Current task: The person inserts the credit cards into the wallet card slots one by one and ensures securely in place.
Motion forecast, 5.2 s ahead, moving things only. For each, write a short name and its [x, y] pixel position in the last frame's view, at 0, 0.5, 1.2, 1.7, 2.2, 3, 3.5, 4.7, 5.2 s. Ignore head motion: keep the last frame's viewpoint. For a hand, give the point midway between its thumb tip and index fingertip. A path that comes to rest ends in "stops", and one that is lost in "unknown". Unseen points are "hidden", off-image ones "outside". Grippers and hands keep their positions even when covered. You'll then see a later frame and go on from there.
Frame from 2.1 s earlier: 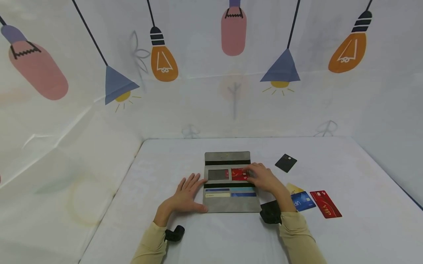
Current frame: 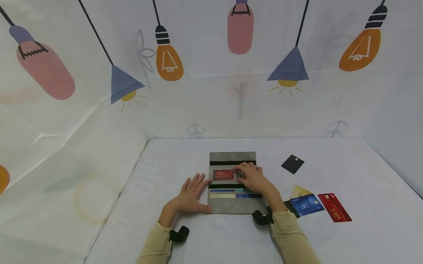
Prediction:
black card: [293, 164] [293, 164] [292, 164] [288, 167] [283, 171] [261, 171] [254, 172] [250, 172] [248, 172]
right hand: [236, 177] [257, 171] [289, 165] [290, 169] [286, 174] [263, 172] [255, 174] [250, 174] [246, 175]

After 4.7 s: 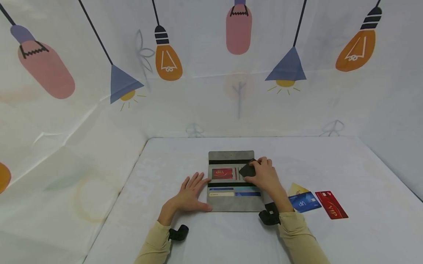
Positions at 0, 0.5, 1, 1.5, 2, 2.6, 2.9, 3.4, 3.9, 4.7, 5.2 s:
black card: [249, 170] [247, 171] [247, 172] [247, 172] [246, 172] [245, 172] [244, 171] [243, 172] [242, 172] stops
right hand: [249, 173] [245, 174] [245, 173] [246, 173] [247, 174] [245, 175] [245, 176] [243, 177] [242, 179] stops

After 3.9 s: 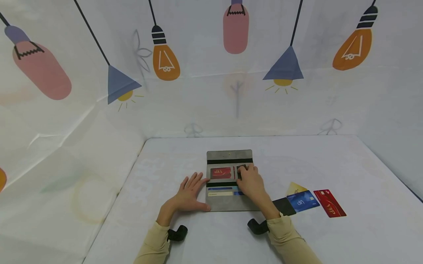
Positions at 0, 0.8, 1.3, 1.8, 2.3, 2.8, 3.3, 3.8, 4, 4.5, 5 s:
right hand: [240, 178] [240, 179] [239, 178] [235, 179] [235, 181] [240, 177] [256, 171] [267, 179] [271, 187] [280, 210] [281, 211]

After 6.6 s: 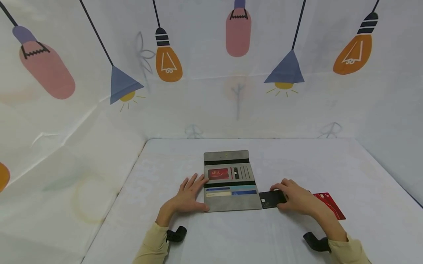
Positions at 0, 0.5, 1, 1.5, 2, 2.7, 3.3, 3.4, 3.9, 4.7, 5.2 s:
black card with chip: [272, 199] [270, 194] [272, 190] [272, 186] [266, 181] [255, 176] [252, 172] [251, 171] [250, 171] [248, 172] [246, 172]
right hand: [276, 204] [274, 200] [277, 195] [278, 191] [272, 186] [261, 181] [258, 176] [257, 176] [254, 176] [252, 177] [249, 178]

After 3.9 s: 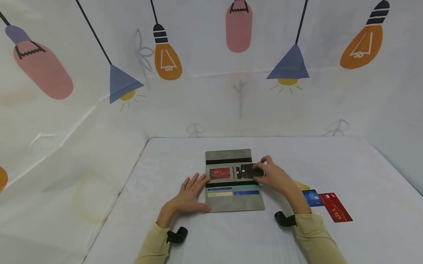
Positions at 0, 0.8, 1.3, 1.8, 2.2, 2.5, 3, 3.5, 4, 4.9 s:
black card with chip: [252, 171] [250, 172] [248, 172] [248, 173] [247, 173] [246, 173] [244, 174] stops
right hand: [256, 176] [255, 176] [251, 178] [253, 180] [252, 179] [250, 179] [246, 180] [243, 180] [241, 180] [253, 185]

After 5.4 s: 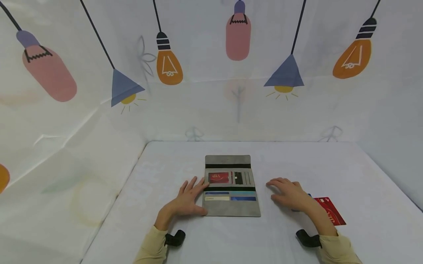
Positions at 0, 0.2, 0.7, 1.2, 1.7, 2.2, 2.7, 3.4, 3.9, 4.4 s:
blue VIP card: [309, 196] [294, 200] [302, 201] [301, 190] [301, 189] [296, 189] [292, 189] [285, 185] [279, 180] [263, 174]
right hand: [271, 194] [281, 199] [300, 203] [302, 195] [302, 195] [297, 196] [294, 195] [287, 192] [279, 188] [265, 182]

